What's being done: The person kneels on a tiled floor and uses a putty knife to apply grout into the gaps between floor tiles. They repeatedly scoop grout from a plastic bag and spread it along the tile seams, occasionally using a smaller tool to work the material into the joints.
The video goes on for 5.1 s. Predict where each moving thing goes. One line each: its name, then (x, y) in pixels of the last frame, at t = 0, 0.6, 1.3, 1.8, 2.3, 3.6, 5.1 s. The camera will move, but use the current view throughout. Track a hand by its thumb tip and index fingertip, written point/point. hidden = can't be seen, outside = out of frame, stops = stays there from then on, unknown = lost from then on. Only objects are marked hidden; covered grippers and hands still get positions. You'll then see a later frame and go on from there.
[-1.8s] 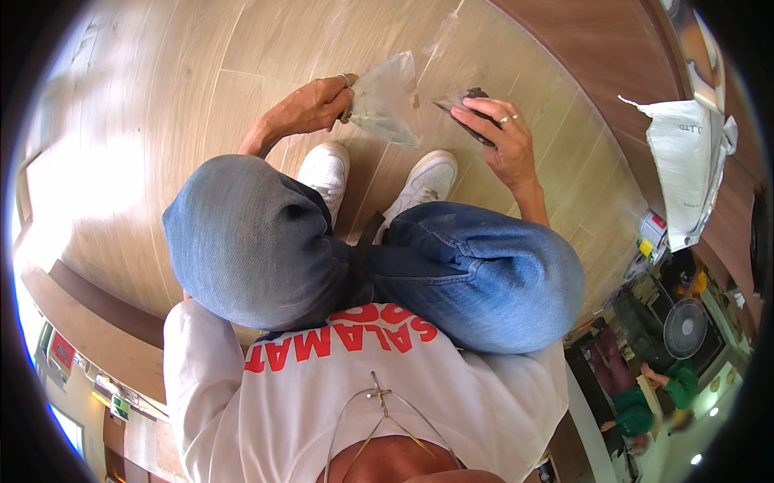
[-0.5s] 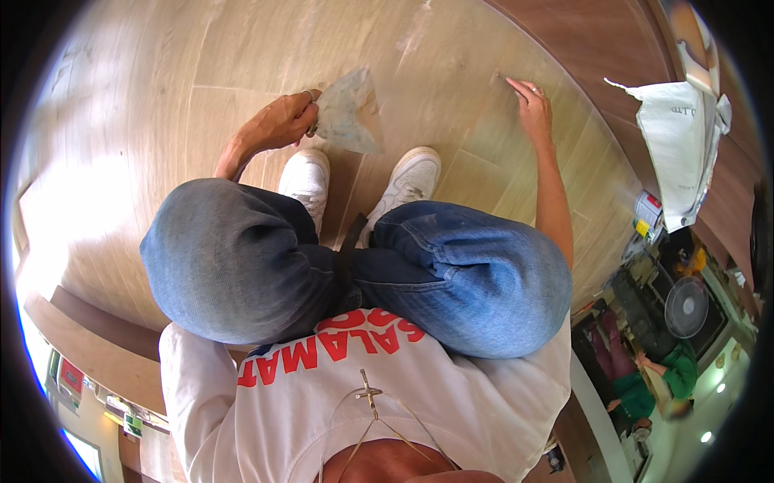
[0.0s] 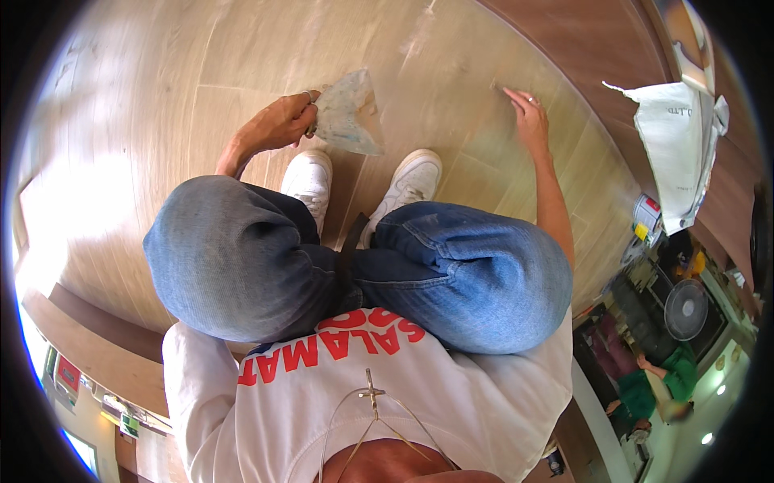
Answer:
wide putty knife with black and yellow handle: (341, 115) (340, 113) (342, 117) (344, 117) (346, 112) (338, 93) (461, 181)
flat rectangular metal scraper blade: (509, 97) (505, 95) (511, 94) (509, 107) hidden (392, 66) (492, 173)
left hand: (314, 105)/(318, 112) (314, 103)/(322, 107) (316, 107)/(323, 108) (319, 108)/(324, 112) (319, 105)/(325, 109) (325, 95)/(334, 95) (453, 167)/(451, 163)
right hand: (515, 100)/(507, 86) (511, 101)/(502, 87) (514, 101)/(506, 83) (511, 111)/(502, 94) (498, 114)/(491, 100) (422, 65)/(406, 57) (514, 245)/(519, 236)

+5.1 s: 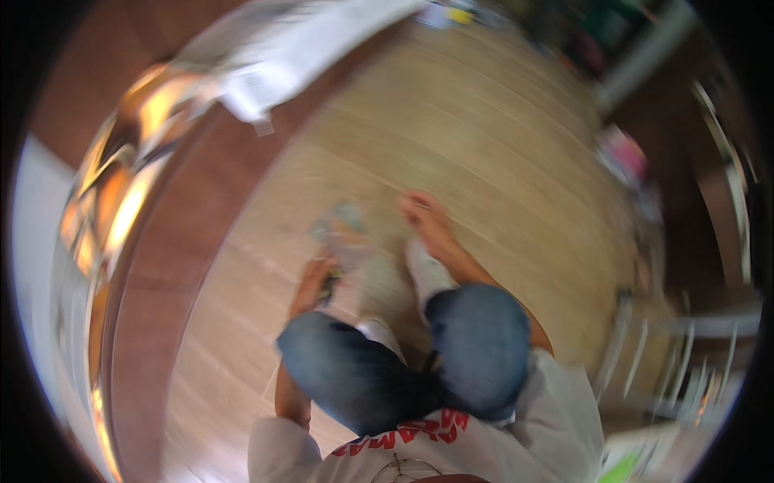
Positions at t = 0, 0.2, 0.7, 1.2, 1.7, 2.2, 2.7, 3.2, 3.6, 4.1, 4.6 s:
wide putty knife with black and yellow handle: (343, 249) (336, 248) (341, 252) (330, 238) (314, 241) (328, 239) (345, 190) (367, 122) (421, 69) (522, 30) (561, 38)
flat rectangular metal scraper blade: (337, 225) (322, 222) (338, 224) (329, 210) (314, 223) (325, 216) (335, 164) (358, 95) (423, 51) (518, 15) (560, 26)
left hand: (326, 259)/(333, 255) (328, 258)/(336, 245) (333, 262)/(342, 257) (322, 248)/(331, 250) (308, 255)/(317, 252) (315, 249)/(323, 246) (330, 196)/(339, 197) (357, 126)/(359, 133) (421, 77)/(424, 84) (520, 30)/(515, 39) (562, 37)/(554, 44)
right hand: (400, 198)/(398, 191) (387, 197)/(385, 192) (397, 199)/(396, 202) (407, 177)/(406, 196) (371, 188)/(375, 194) (441, 190)/(444, 203) (437, 210)/(430, 208) (453, 180)/(447, 176) (587, 85)/(587, 73) (728, 145)/(732, 141) (727, 154)/(729, 145)

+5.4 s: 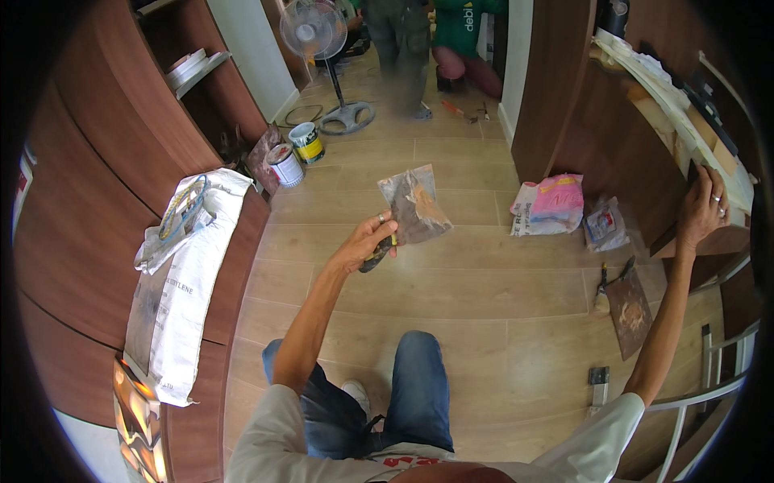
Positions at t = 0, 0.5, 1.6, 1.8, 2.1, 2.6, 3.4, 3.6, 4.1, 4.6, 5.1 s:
wide putty knife with black and yellow handle: (412, 217) (406, 251) (432, 275) (428, 275) (433, 276) (382, 252) (323, 290) (317, 295) (242, 355) (211, 419) (251, 419)
flat rectangular metal scraper blade: (406, 190) (402, 223) (425, 257) (425, 255) (431, 261) (395, 239) (328, 277) (323, 286) (249, 365) (201, 418) (243, 410)
narrow putty knife with grey handle: (626, 268) (626, 268) (626, 268) (626, 268) (626, 268) (626, 268) (632, 261) (641, 261) (551, 268) (373, 246) (202, 445)
left hand: (398, 224)/(401, 231) (391, 259)/(395, 267) (418, 278)/(417, 286) (417, 278)/(416, 287) (421, 278)/(421, 285) (378, 262)/(376, 272) (315, 273)/(317, 282) (312, 291)/(317, 296) (234, 350)/(243, 356) (218, 430)/(224, 427) (252, 428)/(257, 423)
right hand: (702, 178)/(701, 164) (701, 177)/(700, 164) (720, 188)/(719, 166) (711, 190)/(711, 169) (668, 232)/(675, 216) (586, 315)/(593, 308) (624, 281)/(633, 278) (635, 278)/(641, 276) (545, 267)/(543, 263) (343, 265)/(351, 270) (191, 465)/(202, 467)

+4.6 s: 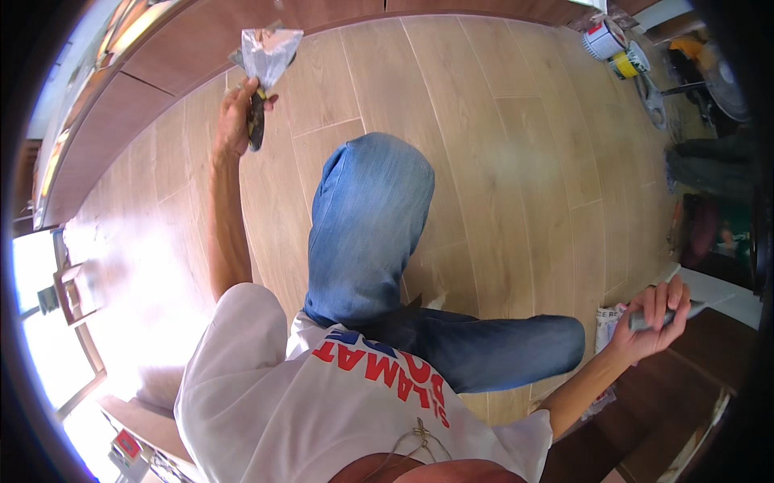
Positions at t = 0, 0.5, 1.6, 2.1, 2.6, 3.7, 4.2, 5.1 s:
wide putty knife with black and yellow handle: (267, 63) (296, 107) (310, 139) (306, 142) stops
flat rectangular metal scraper blade: (256, 48) (303, 89) (299, 120) (288, 130) stops
narrow putty knife with grey handle: (680, 313) outside (382, 53) (363, 59) (349, 58) (354, 68) (346, 56) (351, 56)
left hand: (255, 83)/(266, 86) (284, 116)/(295, 117) (297, 149)/(308, 152) (291, 154)/(301, 151) (293, 154)/(305, 153) stops
right hand: (683, 304)/(673, 306) (94, 335)/(177, 403) (392, 54)/(394, 65) (374, 61)/(375, 71) (358, 64)/(370, 65) (367, 83)/(381, 80) (355, 62)/(370, 61) (360, 67)/(376, 64)

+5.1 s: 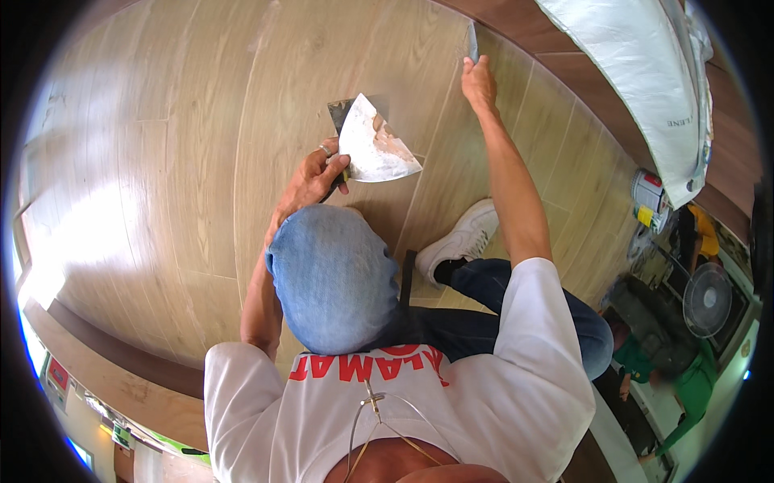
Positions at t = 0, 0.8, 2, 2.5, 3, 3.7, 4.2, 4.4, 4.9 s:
wide putty knife with black and yellow handle: (370, 149) (371, 147) (369, 150) (374, 146) (367, 147) (367, 133) (227, 79) (327, 211) hidden
flat rectangular metal scraper blade: (347, 115) (345, 114) (346, 117) (352, 112) (359, 111) (357, 99) (170, 61) (89, 153) hidden
narrow putty knife with grey handle: (472, 51) (459, 72) (463, 61) (464, 73) (475, 68) (520, 121) stops
left hand: (347, 154)/(354, 153) (346, 154)/(354, 149) (347, 154)/(352, 149) (349, 156)/(354, 148) (343, 158)/(342, 145) (344, 150)/(351, 143) (193, 107)/(220, 95) (262, 397)/(293, 276) unknown
right hand: (464, 60)/(477, 65) (454, 82)/(467, 87) (458, 67)/(471, 71) (459, 83)/(472, 86) (469, 85)/(480, 89) (482, 77)/(490, 70) (445, 122)/(444, 115) (475, 167)/(474, 156) (344, 259)/(317, 208)

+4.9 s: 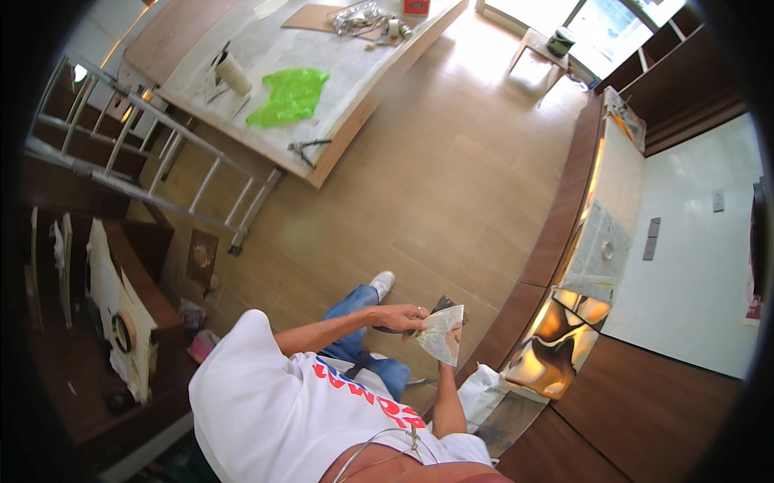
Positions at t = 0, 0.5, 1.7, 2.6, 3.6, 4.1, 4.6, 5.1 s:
wide putty knife with black and yellow handle: (438, 333) (456, 174) outside outside outside outside stops
flat rectangular metal scraper blade: (445, 309) (465, 155) outside outside outside outside outside outside
left hand: (428, 327)/(432, 327) (442, 173)/(446, 181) outside outside outside outside outside outside
right hand: (438, 334)/(444, 331) (446, 317)/(452, 315) (508, 101)/(508, 106) outside outside outside outside outside

